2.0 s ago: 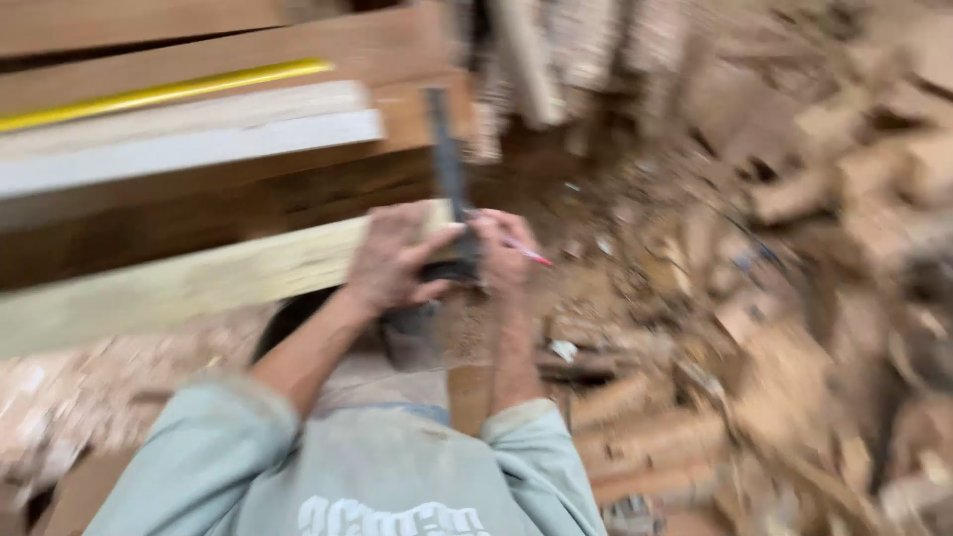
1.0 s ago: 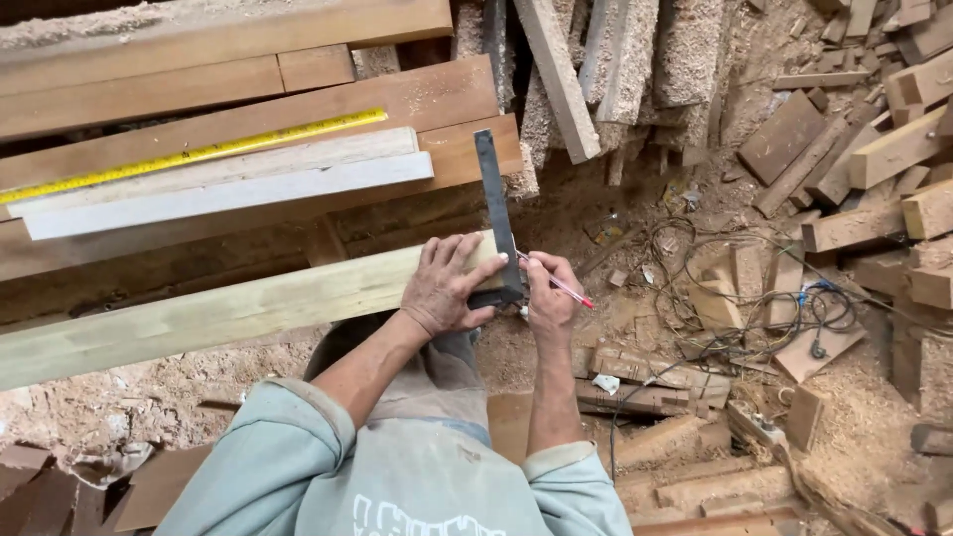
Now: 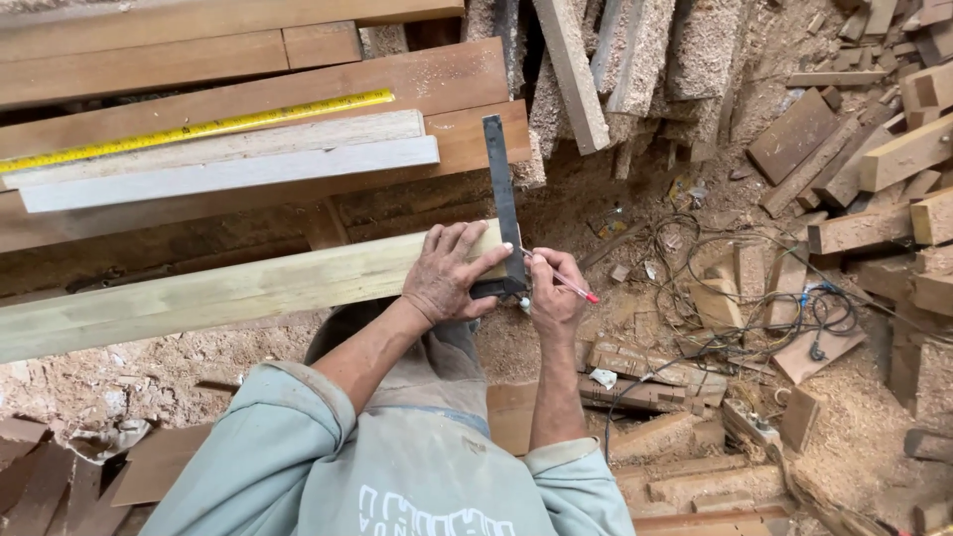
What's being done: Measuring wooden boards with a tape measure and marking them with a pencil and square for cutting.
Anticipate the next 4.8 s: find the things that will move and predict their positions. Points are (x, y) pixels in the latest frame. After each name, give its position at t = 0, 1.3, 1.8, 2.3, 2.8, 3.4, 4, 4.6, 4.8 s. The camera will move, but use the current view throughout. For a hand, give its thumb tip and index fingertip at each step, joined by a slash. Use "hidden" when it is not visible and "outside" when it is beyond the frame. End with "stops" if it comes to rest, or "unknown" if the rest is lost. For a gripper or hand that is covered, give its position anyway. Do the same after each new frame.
metal try square with black handle: (505, 204) (499, 213) (405, 290) (185, 389) (214, 321) (130, 315) outside outside outside
red and white pencil: (563, 277) (551, 290) (449, 344) (273, 395) (290, 367) (224, 380) outside outside outside
left hand: (493, 295)/(506, 250) (487, 298)/(499, 252) (317, 387)/(299, 337) (183, 397)/(199, 420) (203, 409)/(200, 402) (181, 408)/(187, 405) (172, 483)/(184, 469) (75, 507)/(99, 499) (96, 508)/(110, 511)
right hand: (537, 255)/(536, 249) (531, 283)/(521, 288) (426, 349)/(422, 349) (264, 412)/(268, 412) (270, 370)/(276, 364) (202, 364)/(207, 371) outside outside outside

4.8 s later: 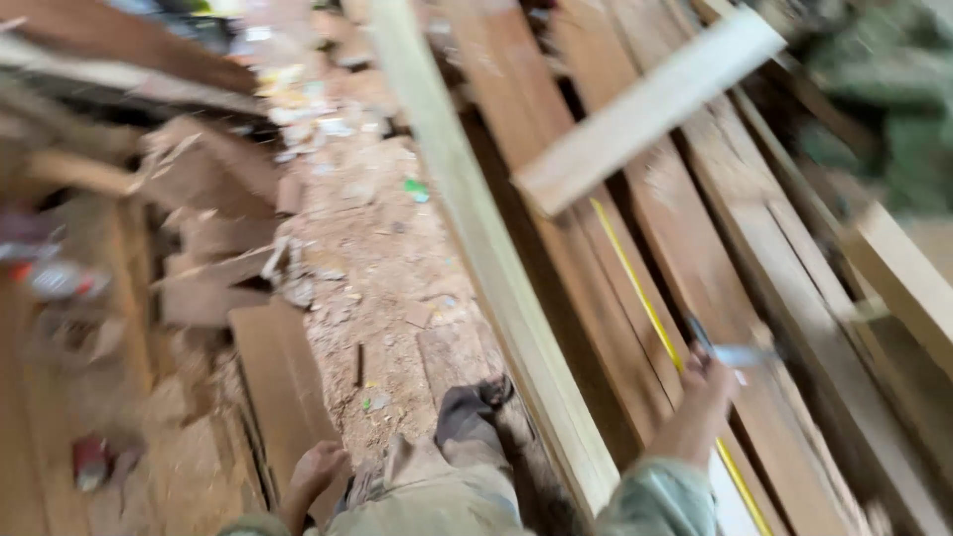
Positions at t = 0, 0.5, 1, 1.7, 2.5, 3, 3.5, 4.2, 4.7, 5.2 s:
red and white pencil: (736, 377) (707, 413) (642, 488) (631, 506) (674, 491) (659, 454) (645, 415) (410, 245) (450, 140) (437, 107)
yellow measuring tape strip: (675, 357) (675, 357) (675, 357) (675, 357) (675, 357) (643, 365) (609, 374) (439, 296) (472, 228) (462, 216)
left hand: (346, 447)/(339, 457) (366, 398)/(357, 392) (393, 360)/(387, 352) (398, 316)/(391, 304) (420, 336)/(422, 322) (339, 377)/(331, 374) (329, 337)/(324, 335) (298, 138)/(295, 146) (289, 47)/(294, 57) outside
right hand: (721, 357)/(726, 361) (686, 407)/(682, 398) (636, 494)/(628, 490) (617, 497)/(617, 499) (669, 485)/(655, 494) unknown

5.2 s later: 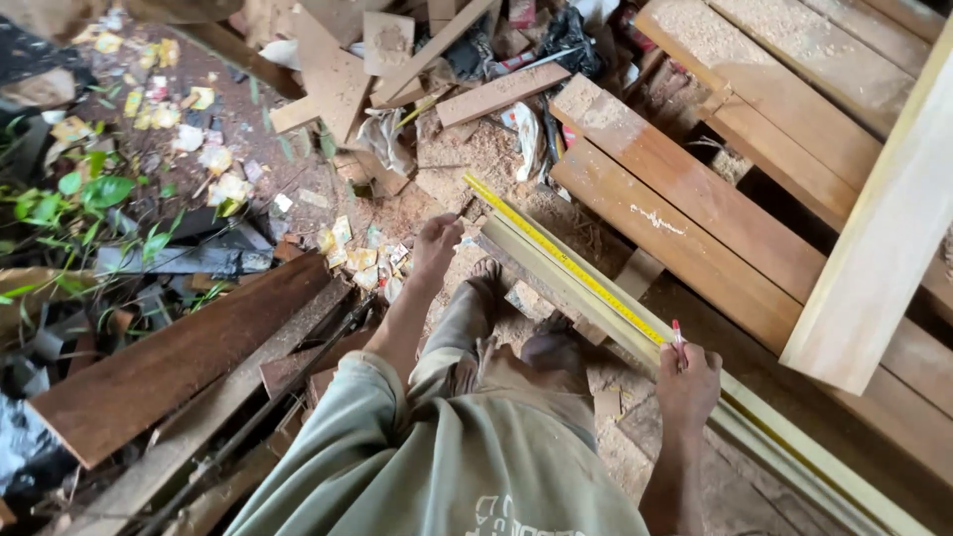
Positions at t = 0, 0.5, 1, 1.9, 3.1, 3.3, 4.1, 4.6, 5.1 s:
yellow measuring tape strip: (663, 341) (552, 189) (503, 125) (536, 151) (541, 155) (534, 147) (495, 122) (490, 124) (526, 148)
left hand: (458, 222)/(453, 219) (481, 194)/(476, 205) (480, 195)/(470, 199) stops
right hand: (664, 350)/(676, 356) (657, 345)/(669, 344) (655, 336)/(664, 340) stops

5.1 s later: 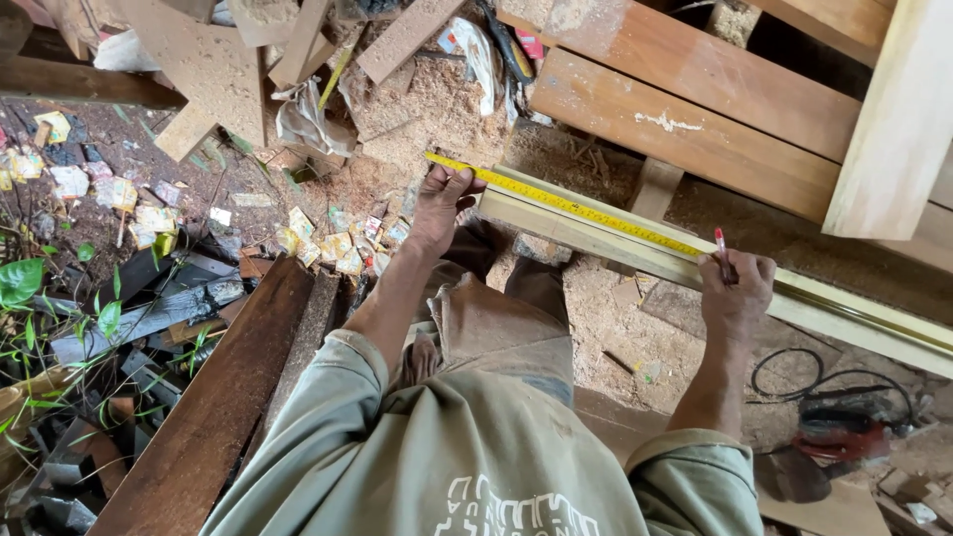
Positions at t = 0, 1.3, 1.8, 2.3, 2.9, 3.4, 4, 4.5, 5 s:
red and white pencil: (722, 252) (725, 252) (723, 251) (714, 260) (779, 391) outside (738, 527) outside outside
yellow measuring tape strip: (697, 253) (698, 252) (698, 251) (708, 266) (801, 303) outside outside outside outside
left hand: (471, 168)/(464, 178) (473, 168)/(468, 177) (472, 168)/(467, 178) (473, 169)/(464, 181) (723, 268)/(741, 230) (827, 341)/(862, 290) (878, 363)/(909, 307) outside outside
right hand: (706, 259)/(723, 257) (705, 259)/(722, 256) (704, 259)/(721, 256) (707, 271)/(718, 269) (771, 393)/(764, 393) outside (754, 535)/(748, 527) outside outside

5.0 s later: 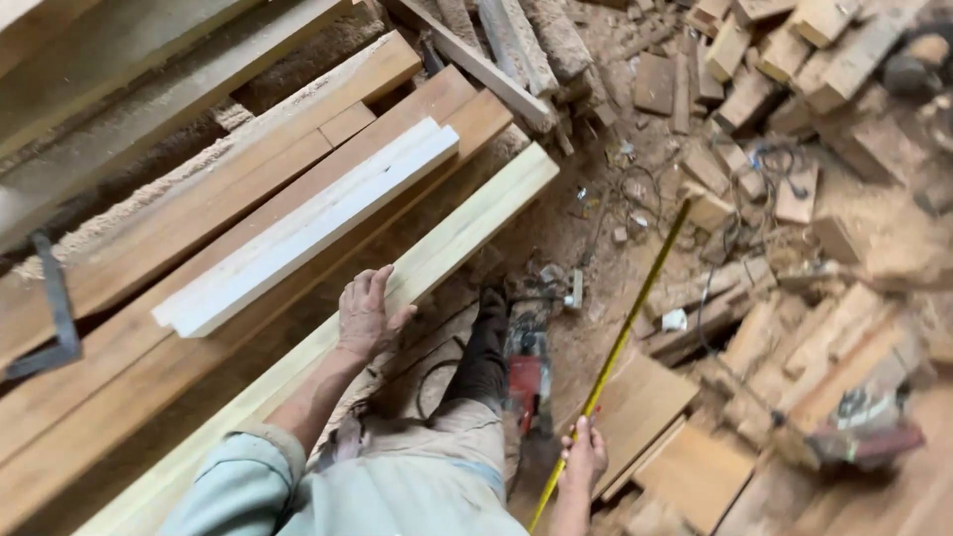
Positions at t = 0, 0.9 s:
red and white pencil: (572, 436) (608, 118)
yellow measuring tape strip: (614, 357) (632, 94)
left hand: (413, 308)/(390, 269) (474, 196)/(452, 183)
right hand: (585, 418)/(579, 425) (609, 127)/(616, 119)

